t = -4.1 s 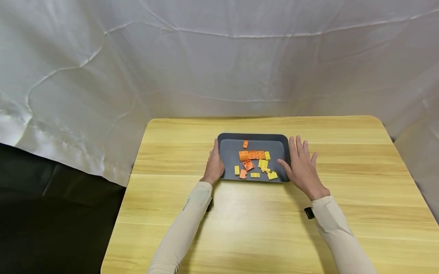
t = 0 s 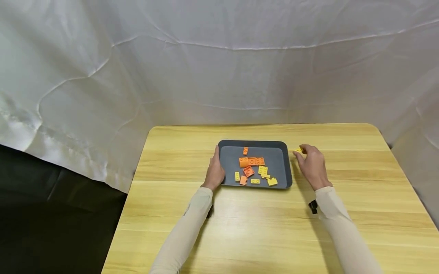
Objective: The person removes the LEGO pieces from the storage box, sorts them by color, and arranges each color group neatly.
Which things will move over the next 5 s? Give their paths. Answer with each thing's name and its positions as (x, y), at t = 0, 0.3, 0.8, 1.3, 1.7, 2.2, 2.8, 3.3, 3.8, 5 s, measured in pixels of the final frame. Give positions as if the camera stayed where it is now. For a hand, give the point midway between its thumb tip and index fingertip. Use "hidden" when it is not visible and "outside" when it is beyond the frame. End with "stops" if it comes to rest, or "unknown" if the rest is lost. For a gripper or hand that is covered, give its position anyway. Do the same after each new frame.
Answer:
small yellow LEGO brick: (300, 151) (305, 152) (306, 155) stops
right hand: (298, 150) (304, 151) (306, 154) (304, 156) (305, 156) (305, 156) (305, 156) (305, 152) (298, 145) (263, 163)

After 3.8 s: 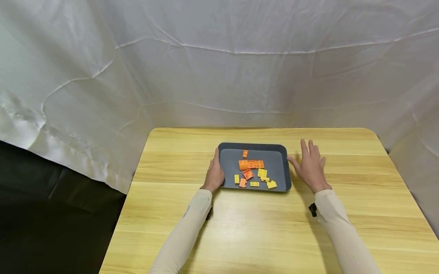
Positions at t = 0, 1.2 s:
right hand: (297, 148) (263, 166)

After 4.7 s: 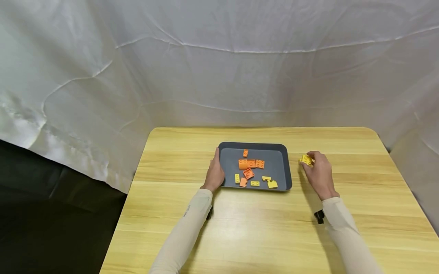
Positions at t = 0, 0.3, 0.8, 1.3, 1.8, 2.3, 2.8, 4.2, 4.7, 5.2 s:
wide yellow LEGO brick: (307, 160) (316, 161) (319, 162) (319, 164) (318, 165) (319, 165) (320, 165) hidden (321, 167) (321, 167)
right hand: (306, 159) (316, 159) (318, 160) (318, 163) (318, 164) (319, 165) (319, 165) (299, 155) (280, 162) (266, 169)

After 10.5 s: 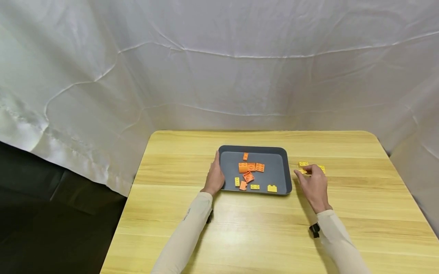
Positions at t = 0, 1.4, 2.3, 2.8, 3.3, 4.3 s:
right hand: (301, 171) (304, 177) (304, 175) (301, 167) (287, 167) (269, 175)

